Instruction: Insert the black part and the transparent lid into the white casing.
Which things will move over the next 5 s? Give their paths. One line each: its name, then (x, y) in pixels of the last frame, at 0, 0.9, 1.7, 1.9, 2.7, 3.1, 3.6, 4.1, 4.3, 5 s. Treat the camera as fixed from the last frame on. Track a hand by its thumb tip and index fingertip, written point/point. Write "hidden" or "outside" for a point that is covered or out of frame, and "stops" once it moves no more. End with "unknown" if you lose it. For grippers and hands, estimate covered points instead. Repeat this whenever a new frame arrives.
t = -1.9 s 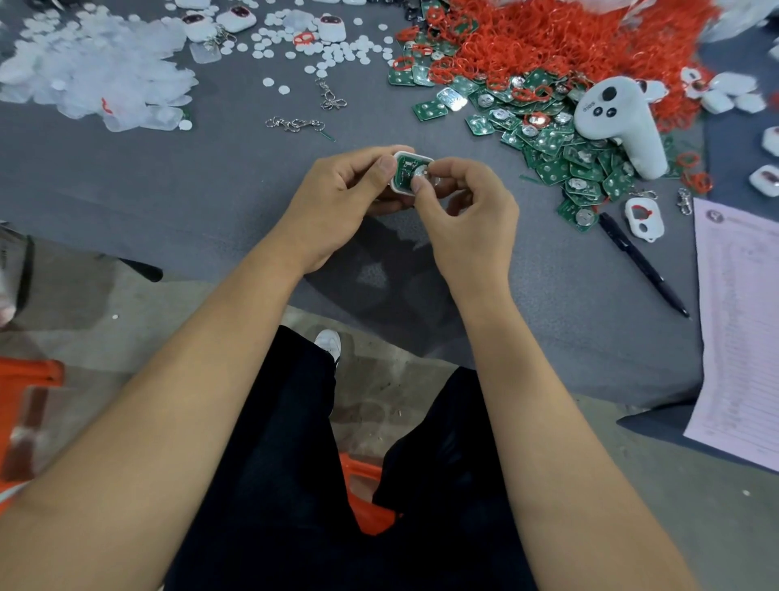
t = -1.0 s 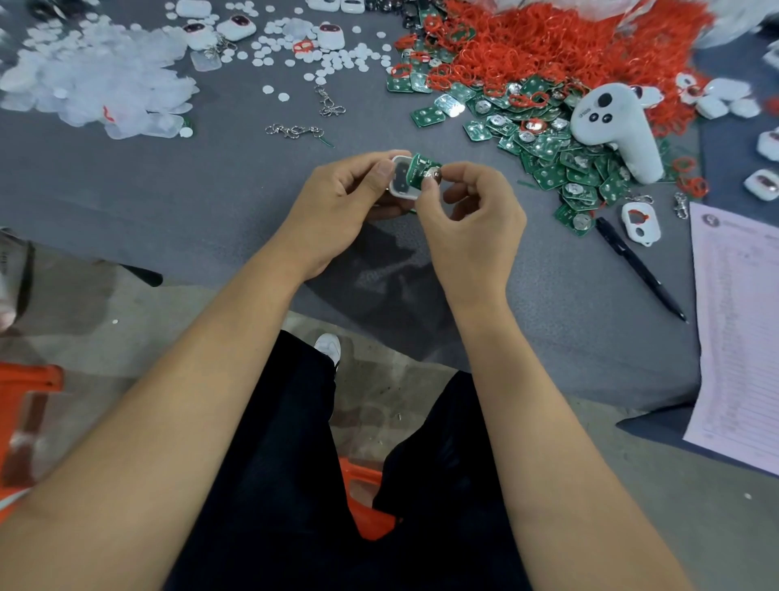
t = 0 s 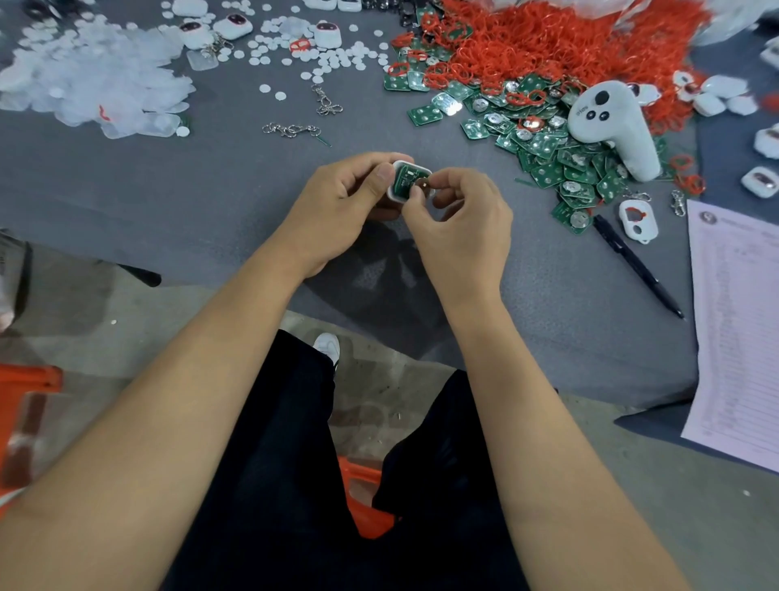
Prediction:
white plastic casing with loop: (409, 180) (402, 180) (405, 181) (406, 181) (407, 181) (406, 179) (405, 179) (402, 176) (406, 176) (389, 174)
green circuit board with coin battery: (410, 182) (405, 182) (405, 182) (406, 183) (407, 182) (407, 179) (407, 179) (419, 171) (476, 161) (471, 180)
left hand: (388, 171)/(408, 164) (385, 172)/(402, 165) (384, 174)/(402, 164) (384, 176)/(402, 164) (389, 181)/(403, 168) (386, 179)/(403, 166) (388, 175)/(405, 163) (383, 166)/(403, 158) (382, 164)/(402, 158) (382, 170)/(392, 147)
right hand: (417, 186)/(428, 184) (416, 187)/(419, 178) (423, 186)/(415, 173) (421, 188)/(416, 174) (412, 188)/(414, 176) (418, 186)/(430, 166) (421, 191)/(425, 174) (431, 183)/(432, 180) (481, 170)/(472, 176) (471, 182)/(463, 154)

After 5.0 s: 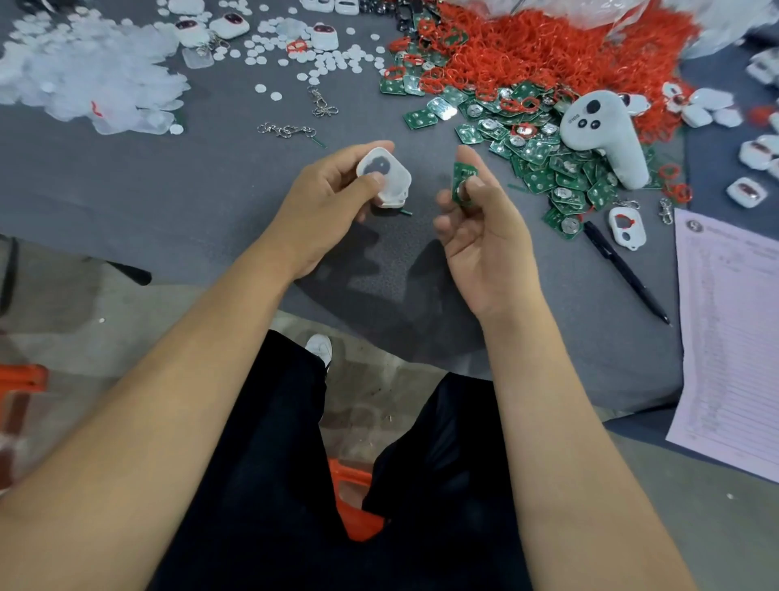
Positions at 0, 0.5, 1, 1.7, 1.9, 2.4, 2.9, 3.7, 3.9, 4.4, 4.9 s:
white plastic casing with loop: (383, 177) (393, 188) (394, 177) (391, 180) (403, 182) (411, 187) (413, 191) (408, 190) (406, 187) stops
green circuit board with coin battery: (464, 184) (441, 180) (440, 182) (418, 190) (420, 190) (417, 190) (414, 192) (408, 192) (406, 188) stops
left hand: (376, 172)/(387, 149) (389, 188)/(376, 174) (384, 178)/(392, 145) (390, 190)/(391, 170) (389, 194)/(400, 173) (387, 196)/(405, 177) (391, 200)/(413, 182) (395, 194)/(407, 180) (395, 189)/(403, 179) stops
right hand: (464, 186)/(456, 158) (443, 185)/(449, 174) (452, 183)/(453, 174) (436, 189)/(437, 183) (437, 188)/(439, 184) (434, 190)/(436, 186) (431, 190)/(436, 191) (421, 188)/(427, 189) (421, 192)/(422, 184) stops

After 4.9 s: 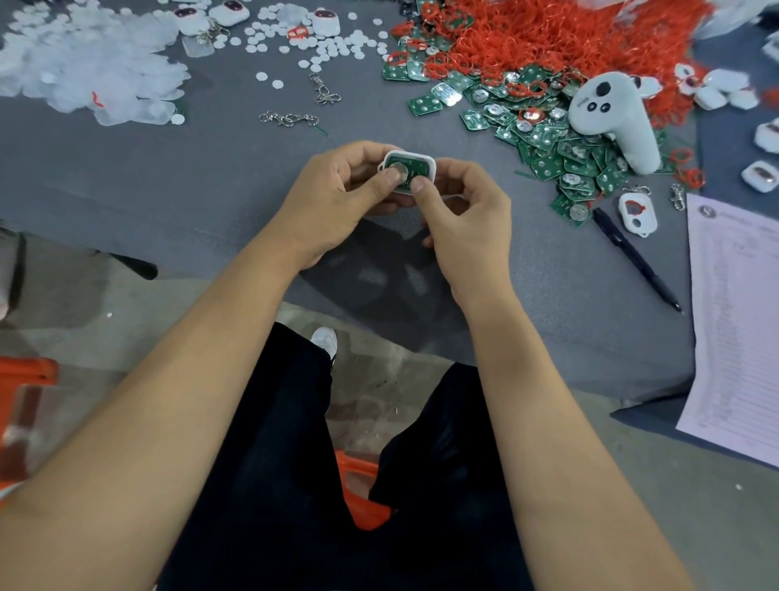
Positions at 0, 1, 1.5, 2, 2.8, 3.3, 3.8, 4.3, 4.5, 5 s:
white plastic casing with loop: (409, 172) (409, 171) (359, 143) (361, 143) (375, 155) (394, 174) (406, 169) (413, 168) stops
green circuit board with coin battery: (409, 172) (409, 172) (362, 144) (363, 145) (377, 155) (395, 175) (409, 172) (414, 173) (414, 177) (416, 179)
white plastic lid: hidden hidden (393, 177) (485, 162) (438, 185) (430, 193) (439, 195) (439, 188) (441, 193) (441, 185)
left hand: (397, 175)/(407, 160) (397, 178)/(397, 168) (346, 140)/(365, 134) (335, 146)/(363, 135) (345, 141)/(384, 146) (370, 153)/(407, 157) (382, 180)/(400, 167) (395, 170)/(408, 163) (393, 171)/(409, 167) (390, 175)/(409, 158)
right hand: (423, 181)/(428, 175) (429, 174)/(432, 168) (390, 194)/(411, 162) (514, 171)/(490, 183) (419, 172)/(434, 161) (402, 181)/(408, 170) (415, 180)/(423, 180) (414, 177)/(427, 173) (414, 176)/(428, 176) (418, 176)/(425, 170)

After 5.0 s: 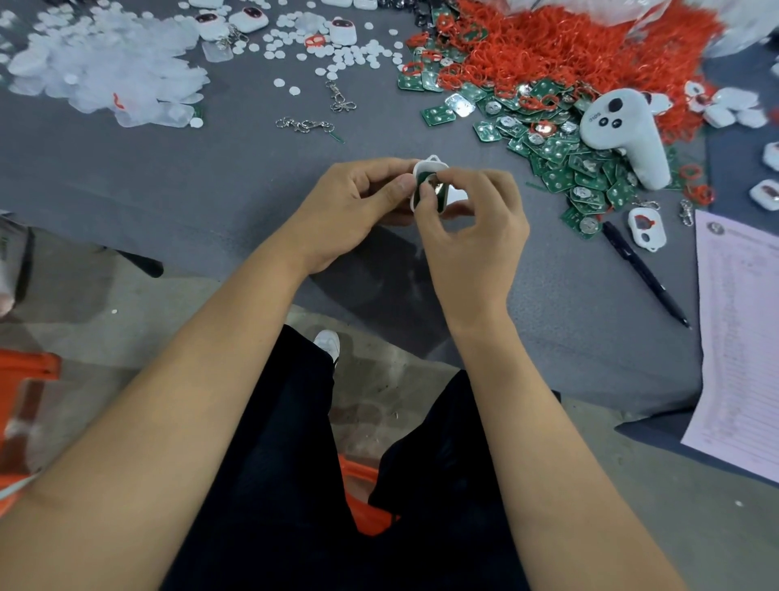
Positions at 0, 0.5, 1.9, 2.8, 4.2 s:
white plastic casing with loop: (430, 182) (423, 187) (410, 165) (416, 171) (425, 187)
green circuit board with coin battery: (431, 189) (423, 192) (410, 167) hidden hidden
white plastic lid: (455, 195) (450, 195) (465, 174) (423, 171) (426, 183)
left hand: (405, 184)/(424, 168) (404, 180)/(423, 170) (386, 159)/(405, 159) (397, 170)/(415, 152) (410, 179)/(413, 182)
right hand: (433, 186)/(440, 180) (426, 194)/(432, 182) (455, 173)/(472, 176) (418, 180)/(434, 176) (436, 181)/(430, 179)

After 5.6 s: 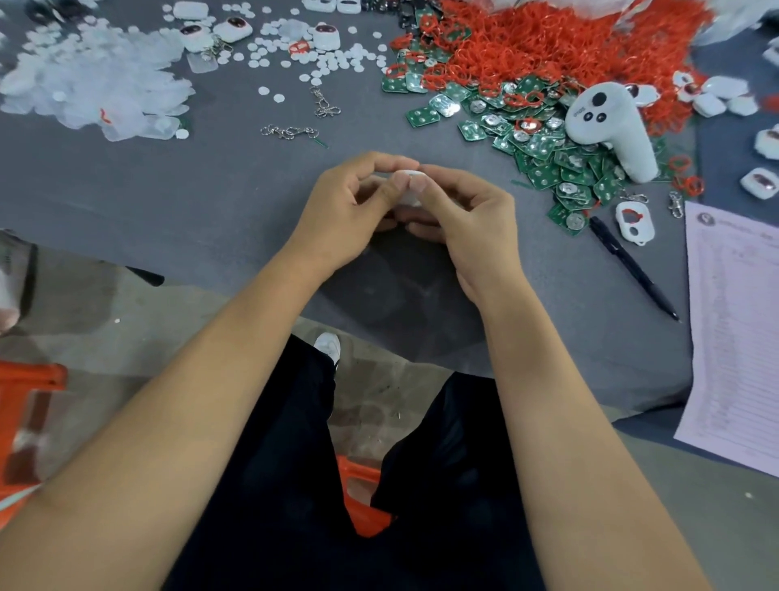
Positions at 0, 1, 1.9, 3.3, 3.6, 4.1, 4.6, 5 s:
white plastic lid: (409, 185) (409, 185) (415, 185) (401, 186) (417, 165) (437, 196) stops
left hand: (405, 176)/(415, 169) (397, 186)/(399, 173) (415, 209)/(417, 159) (394, 205)/(397, 185) (398, 206)/(401, 180) (381, 197)/(385, 168) (378, 193)/(392, 167) (380, 190)/(393, 168)
right hand: (416, 183)/(413, 176) (420, 196)/(420, 175) (439, 180)/(439, 171) (419, 182)/(409, 191) (447, 167)/(420, 192) (467, 181)/(488, 164) (404, 188)/(411, 173) (406, 194)/(410, 183)

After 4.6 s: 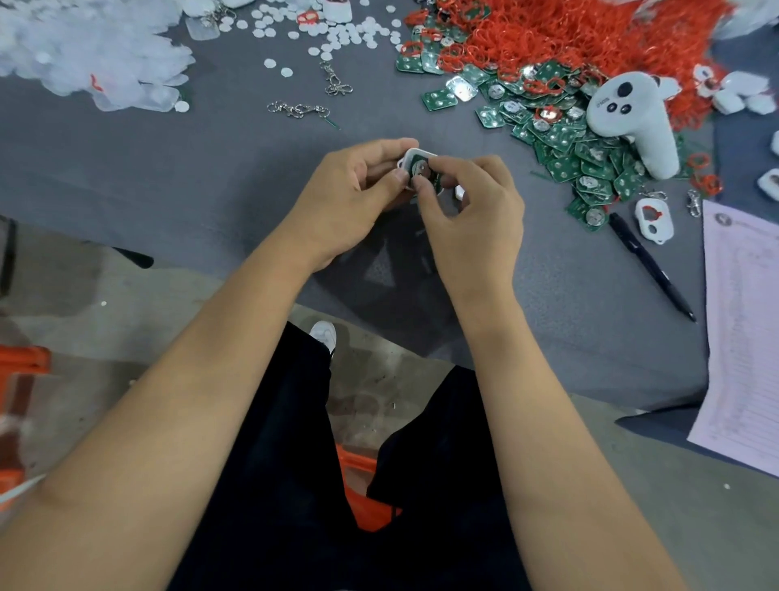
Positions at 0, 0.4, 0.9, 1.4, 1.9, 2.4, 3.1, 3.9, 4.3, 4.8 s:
white plastic casing with loop: (420, 169) (420, 171) (421, 172) (424, 167) (404, 147) (411, 153) (424, 174) (412, 152) stops
green circuit board with coin battery: (422, 172) (422, 172) (425, 174) (436, 202) (436, 202) (464, 179) (460, 194) (489, 172) (480, 168) (489, 170)
left hand: (395, 179)/(410, 152) (397, 176)/(410, 154) (398, 177)/(413, 154) (393, 172)/(406, 153) (375, 156)/(383, 133) (382, 160)/(391, 141) (397, 169)/(410, 154) (391, 175)/(398, 144) (395, 180)/(398, 140) (396, 176)/(397, 135)
right hand: (425, 175)/(431, 160) (426, 181)/(430, 170) (427, 180)/(431, 173) (458, 161)/(464, 160) (437, 202)/(455, 186) (475, 182)/(491, 189) (440, 171)/(433, 180) (489, 177)/(507, 141) (480, 173)/(483, 169) (486, 176)/(483, 158)

